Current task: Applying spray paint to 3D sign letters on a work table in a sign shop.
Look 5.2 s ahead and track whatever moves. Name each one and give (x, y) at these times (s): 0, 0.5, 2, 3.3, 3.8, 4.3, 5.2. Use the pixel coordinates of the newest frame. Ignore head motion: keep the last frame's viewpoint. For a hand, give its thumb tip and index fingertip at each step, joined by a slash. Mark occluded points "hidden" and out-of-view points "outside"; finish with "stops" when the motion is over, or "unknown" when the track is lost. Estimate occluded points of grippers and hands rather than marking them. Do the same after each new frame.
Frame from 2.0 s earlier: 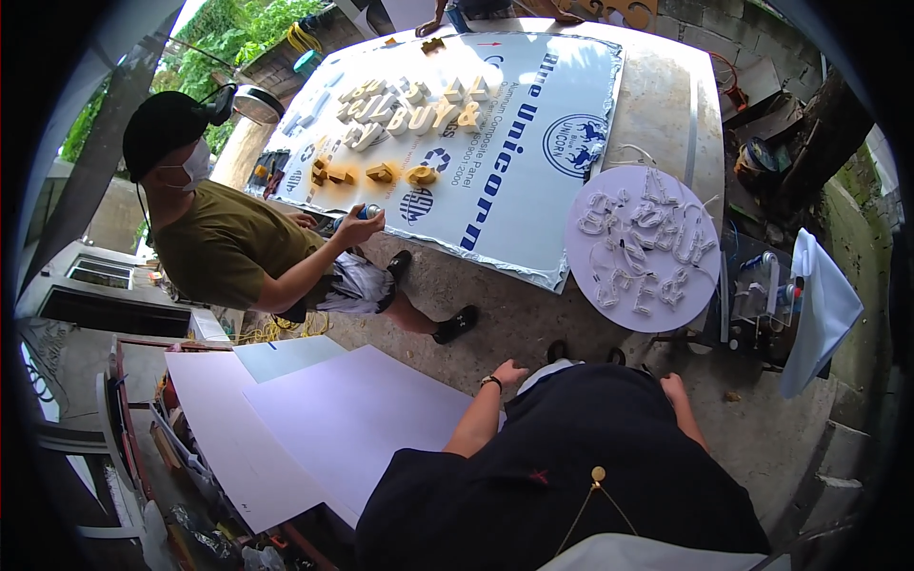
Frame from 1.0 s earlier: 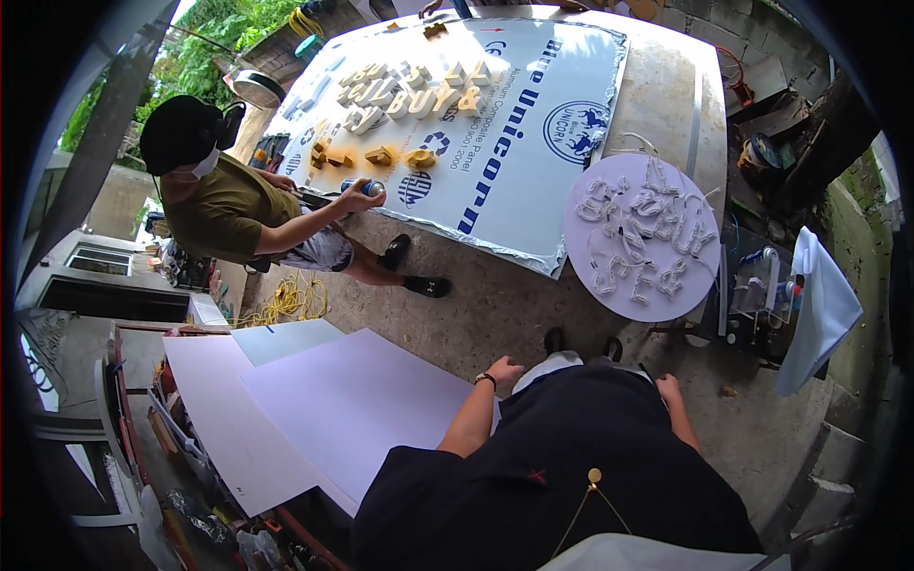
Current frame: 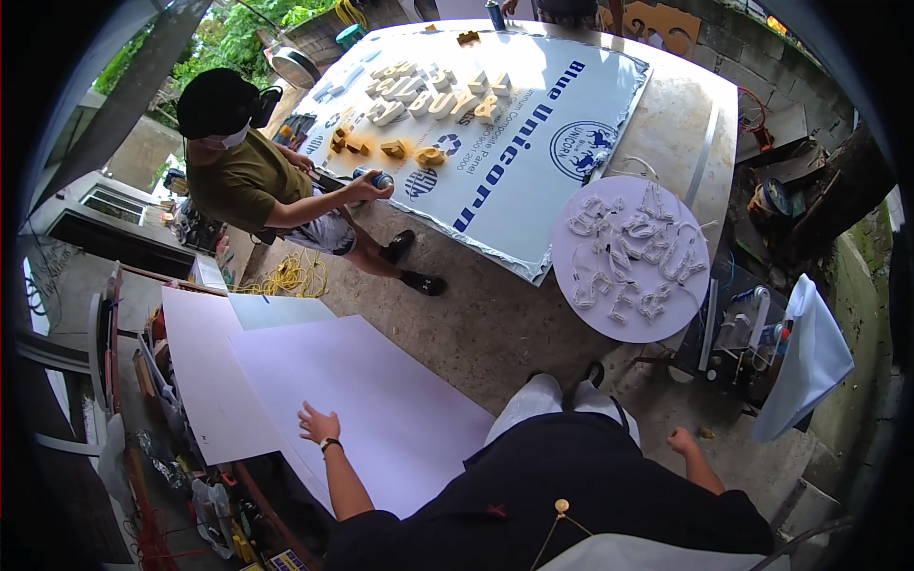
left hand: (333, 416)/(305, 404) (257, 455)/(236, 455) (266, 479)/(241, 469) (264, 469)/(241, 462) unknown
right hand: (667, 443)/(671, 440) (631, 493)/(630, 491) (581, 448)/(596, 453) unknown

